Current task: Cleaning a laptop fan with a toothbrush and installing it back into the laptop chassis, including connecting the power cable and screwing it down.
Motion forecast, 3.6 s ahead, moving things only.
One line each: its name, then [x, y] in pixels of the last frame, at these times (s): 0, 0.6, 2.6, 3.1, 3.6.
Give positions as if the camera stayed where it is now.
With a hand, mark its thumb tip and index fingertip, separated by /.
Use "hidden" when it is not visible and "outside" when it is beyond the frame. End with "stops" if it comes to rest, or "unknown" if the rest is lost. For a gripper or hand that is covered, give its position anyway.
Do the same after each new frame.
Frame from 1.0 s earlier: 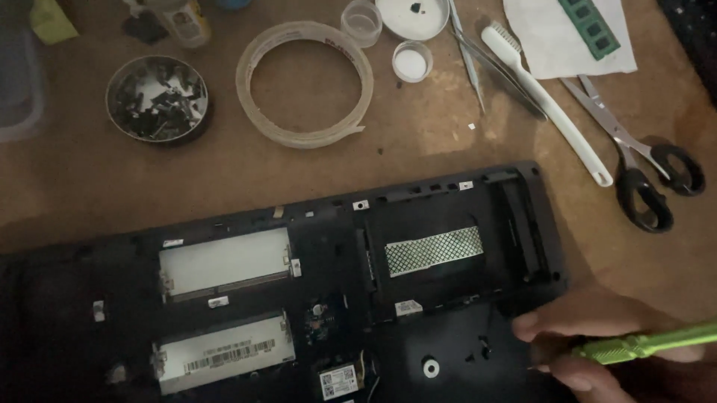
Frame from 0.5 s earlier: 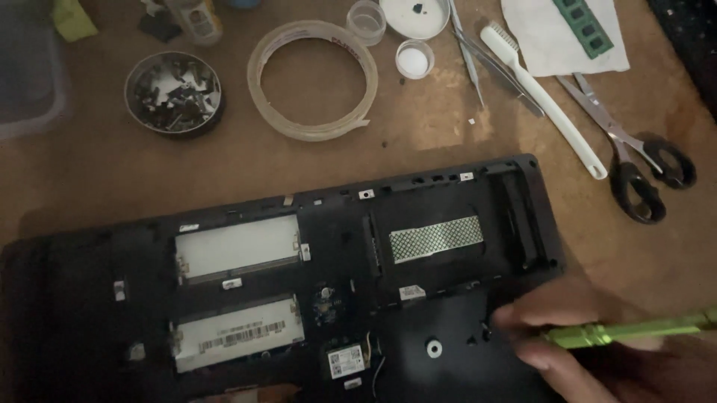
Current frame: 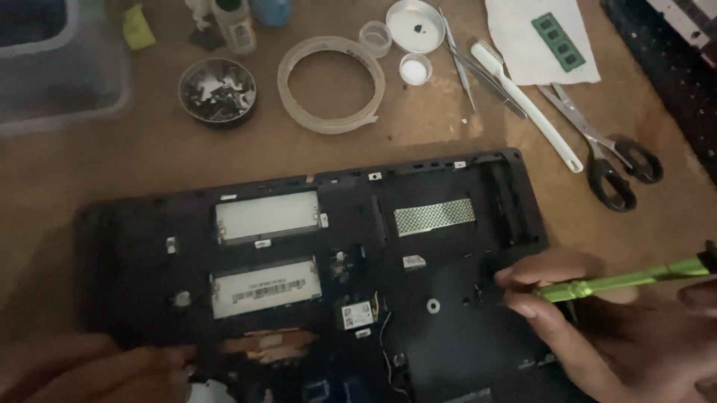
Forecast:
green precision screwdriver: [614, 282] [626, 313] hidden outside hidden
left hand: [96, 400]/[114, 362] outside/[185, 380] unknown

